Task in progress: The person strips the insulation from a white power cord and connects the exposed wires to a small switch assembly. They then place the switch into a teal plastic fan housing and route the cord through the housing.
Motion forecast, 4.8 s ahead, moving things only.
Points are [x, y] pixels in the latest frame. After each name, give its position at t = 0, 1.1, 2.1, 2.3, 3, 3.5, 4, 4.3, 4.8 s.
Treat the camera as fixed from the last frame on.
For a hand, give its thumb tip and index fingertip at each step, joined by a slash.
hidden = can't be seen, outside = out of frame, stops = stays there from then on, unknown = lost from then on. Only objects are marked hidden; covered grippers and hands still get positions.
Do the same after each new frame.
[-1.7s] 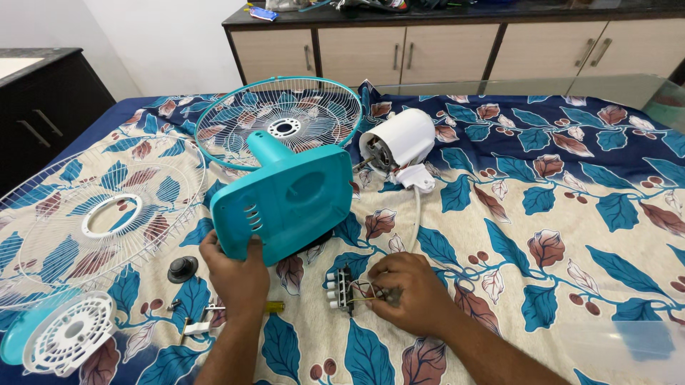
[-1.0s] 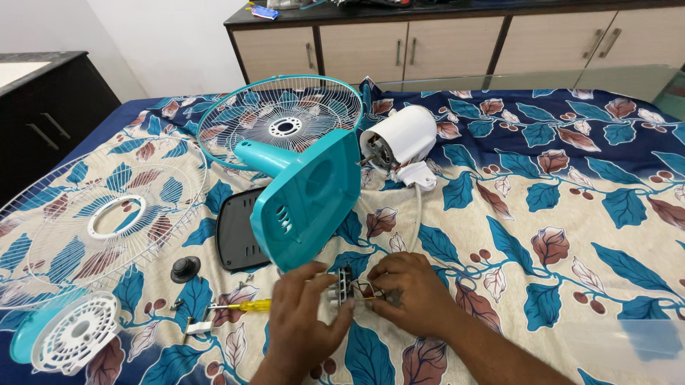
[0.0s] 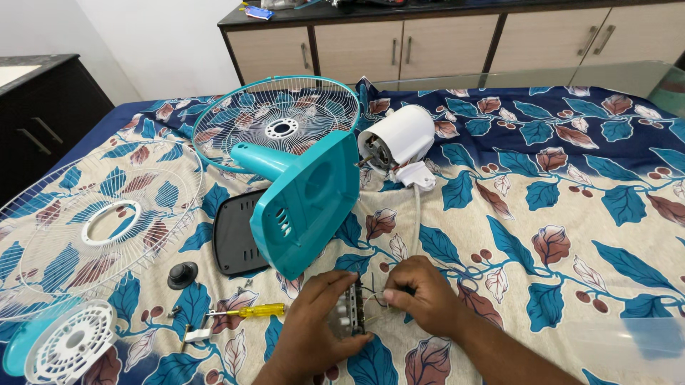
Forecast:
push-button switch assembly: [352, 309] [367, 313] [353, 301] [354, 300] [344, 293] [348, 296] [345, 295] [347, 297] [328, 289]
left hand: [367, 342]/[354, 277] [374, 345]/[370, 283] [370, 334]/[352, 272] [370, 334]/[354, 270] [363, 321]/[340, 263] [365, 324]/[345, 267] [363, 327]/[340, 267] [365, 327]/[342, 268] [348, 310]/[323, 262]
right hand: [384, 296]/[391, 298] [395, 293]/[402, 295] [383, 292]/[375, 289] [378, 303]/[371, 298] [383, 279]/[377, 253] [375, 296]/[381, 298] [379, 293]/[382, 286] [375, 314]/[376, 309] [373, 307]/[377, 300]

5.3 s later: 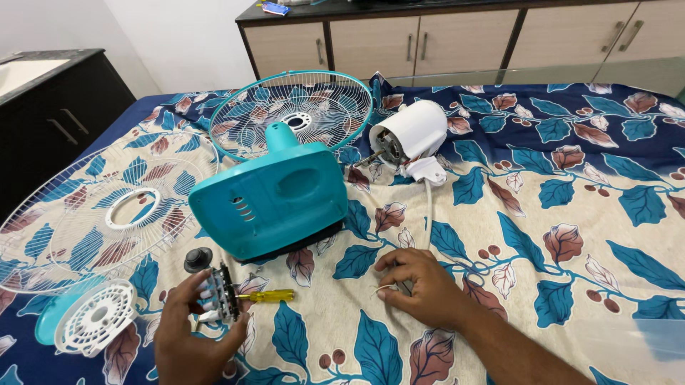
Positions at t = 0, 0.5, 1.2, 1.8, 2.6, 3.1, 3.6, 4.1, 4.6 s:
push-button switch assembly: [221, 295] [158, 304] [164, 310] stops
left hand: [244, 314]/[202, 273] [179, 315]/[146, 284] [228, 293]/[216, 279] [370, 296]/[369, 294] [364, 285]/[358, 286] [379, 301]/[368, 273] [370, 291]/[365, 290] [358, 273]/[358, 271] [372, 288]/[373, 276]
right hand: [381, 298]/[382, 289] [383, 295]/[382, 287] [380, 298]/[379, 287] [380, 297]/[378, 289] [381, 286]/[384, 292] [384, 280]/[385, 294] [381, 300]/[378, 296] [401, 249]/[406, 231] [388, 302]/[391, 297]

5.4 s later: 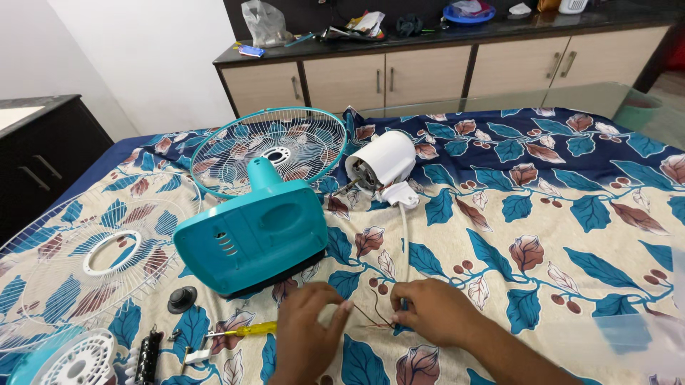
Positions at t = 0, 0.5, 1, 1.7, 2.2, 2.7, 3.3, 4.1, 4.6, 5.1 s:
teal plastic fan base housing: [254, 233] [261, 229] [278, 266] [242, 342] [267, 317] [326, 300] [384, 235] [523, 203] [546, 212] [546, 212]
white power cord with exposed wires: [406, 260] [408, 258] [417, 255] [429, 242] [448, 249] [439, 252] [442, 241] [447, 221] stops
left hand: [349, 305]/[338, 303] [214, 265]/[200, 255] [203, 267]/[196, 265] [208, 301]/[204, 285] [235, 250]/[235, 244] [267, 259]/[274, 248] [319, 237]/[316, 227] [499, 252]/[494, 239] [367, 195]/[352, 182] [367, 169]/[357, 191]
right hand: [395, 321]/[402, 313] [401, 311]/[421, 307] [416, 299]/[420, 290] [450, 255]/[440, 253] [465, 254]/[440, 257] [451, 262]/[444, 273] [448, 272]/[472, 242] [475, 237]/[528, 203] [422, 247]/[440, 215] [432, 243]/[443, 233]

